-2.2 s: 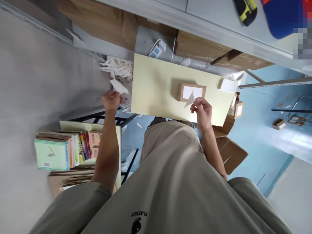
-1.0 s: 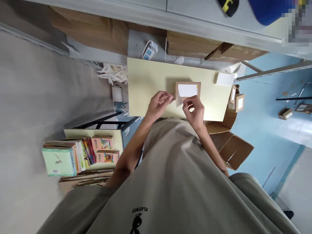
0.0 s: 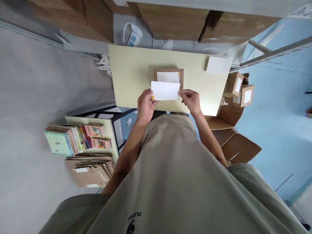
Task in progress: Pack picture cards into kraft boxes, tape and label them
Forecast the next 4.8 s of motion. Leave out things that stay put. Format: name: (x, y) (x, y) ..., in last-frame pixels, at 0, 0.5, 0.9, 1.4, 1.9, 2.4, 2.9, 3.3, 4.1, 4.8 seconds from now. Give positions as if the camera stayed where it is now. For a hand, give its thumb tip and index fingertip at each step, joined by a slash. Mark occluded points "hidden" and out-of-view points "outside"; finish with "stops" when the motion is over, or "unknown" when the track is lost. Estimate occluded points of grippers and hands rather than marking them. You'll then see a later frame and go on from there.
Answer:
white adhesive label: (165, 91) (160, 96) (168, 80) (169, 80) (168, 79) (169, 80) (169, 81) (168, 79) (168, 79) (171, 79)
left hand: (152, 86)/(152, 92) (152, 90)/(149, 96) (160, 77)/(155, 82) (159, 78)/(158, 80) (158, 78)/(158, 80) (159, 78)/(159, 79) (161, 78)/(161, 80) (161, 78)/(161, 80) (162, 84)/(160, 80) (160, 84)/(155, 83)
right hand: (176, 90)/(179, 95) (167, 97)/(171, 101) (176, 77)/(181, 84) (180, 79)/(180, 83) (181, 79)/(179, 82) (178, 82)/(178, 82) (172, 82)/(172, 80) (167, 78)/(166, 80) (164, 80)/(166, 77) (180, 85)/(182, 84)

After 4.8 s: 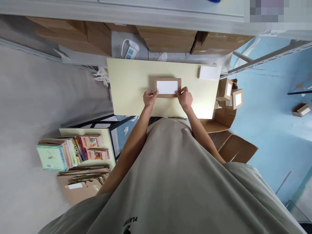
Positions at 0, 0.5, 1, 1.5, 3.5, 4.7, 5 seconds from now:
white adhesive label: (167, 87) (173, 91) (180, 105) (185, 118) (228, 116) hidden hidden
small kraft box: (167, 87) (178, 100) (179, 109) (186, 130) (228, 116) hidden hidden
left hand: (158, 92)/(153, 91) (167, 101)/(161, 99) (167, 105)/(165, 105) (174, 127)/(173, 124) (225, 127)/(220, 129) (88, 177)/(95, 172) (69, 182)/(76, 177)
right hand: (176, 92)/(178, 91) (188, 100)/(185, 99) (189, 105)/(187, 102) (197, 131)/(195, 126) unknown

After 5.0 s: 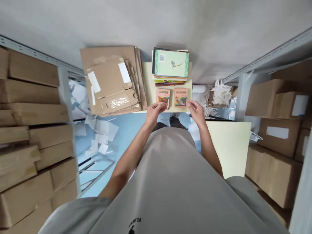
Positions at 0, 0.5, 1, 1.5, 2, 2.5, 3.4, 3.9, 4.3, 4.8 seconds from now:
pink picture card booklet: (163, 98) (163, 100) (164, 100) (168, 104) (194, 129) (231, 160) (248, 181) (246, 179) (254, 179) (248, 182)
left hand: (164, 105)/(164, 106) (160, 98)/(158, 96) unknown
right hand: (187, 103)/(186, 102) (169, 98)/(169, 98) (163, 104)/(163, 102) (166, 105)/(170, 104) (198, 140)/(198, 135) (239, 176)/(235, 168) (261, 197)/(249, 183) (261, 200)/(251, 185) (258, 195)/(252, 182) (262, 206)/(249, 193)

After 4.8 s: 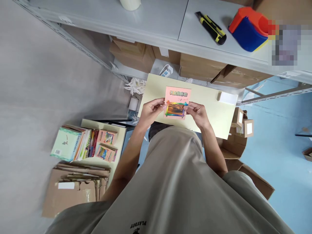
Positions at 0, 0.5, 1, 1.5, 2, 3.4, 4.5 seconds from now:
pink picture card booklet: (177, 103) (174, 108) (172, 104) (170, 105) (169, 102) (154, 107) (166, 101)
left hand: (167, 105)/(166, 99) (165, 106)/(162, 110) (162, 108)/(162, 107) (163, 105)/(162, 110) (165, 106)/(164, 101) (158, 104)/(158, 101) (159, 102)/(157, 103)
right hand: (183, 107)/(181, 108) (180, 107)/(181, 109) (182, 106)/(181, 98) (178, 105)/(179, 111) (176, 105)/(178, 102) (159, 115)/(156, 115) (173, 102)/(174, 101)

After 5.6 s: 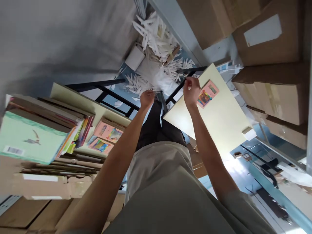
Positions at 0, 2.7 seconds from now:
white foam wrap sheet: (157, 75) (143, 78)
left hand: (153, 94)/(154, 93) (142, 96)/(140, 97)
right hand: (182, 80)/(182, 77) (157, 65)/(165, 67)

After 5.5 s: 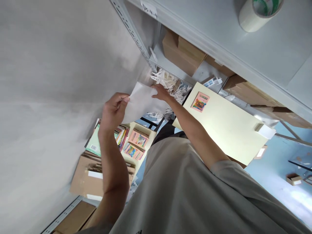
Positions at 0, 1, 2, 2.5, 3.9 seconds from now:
pink picture card booklet: (200, 102) (200, 102) (200, 102) (200, 102) (222, 98)
white foam wrap sheet: (143, 101) (217, 123) (217, 128) (210, 123) (219, 128)
left hand: (127, 99)/(130, 100) (174, 97)/(176, 98) (190, 106)/(189, 105) (194, 111)/(187, 100) (214, 99)/(214, 98)

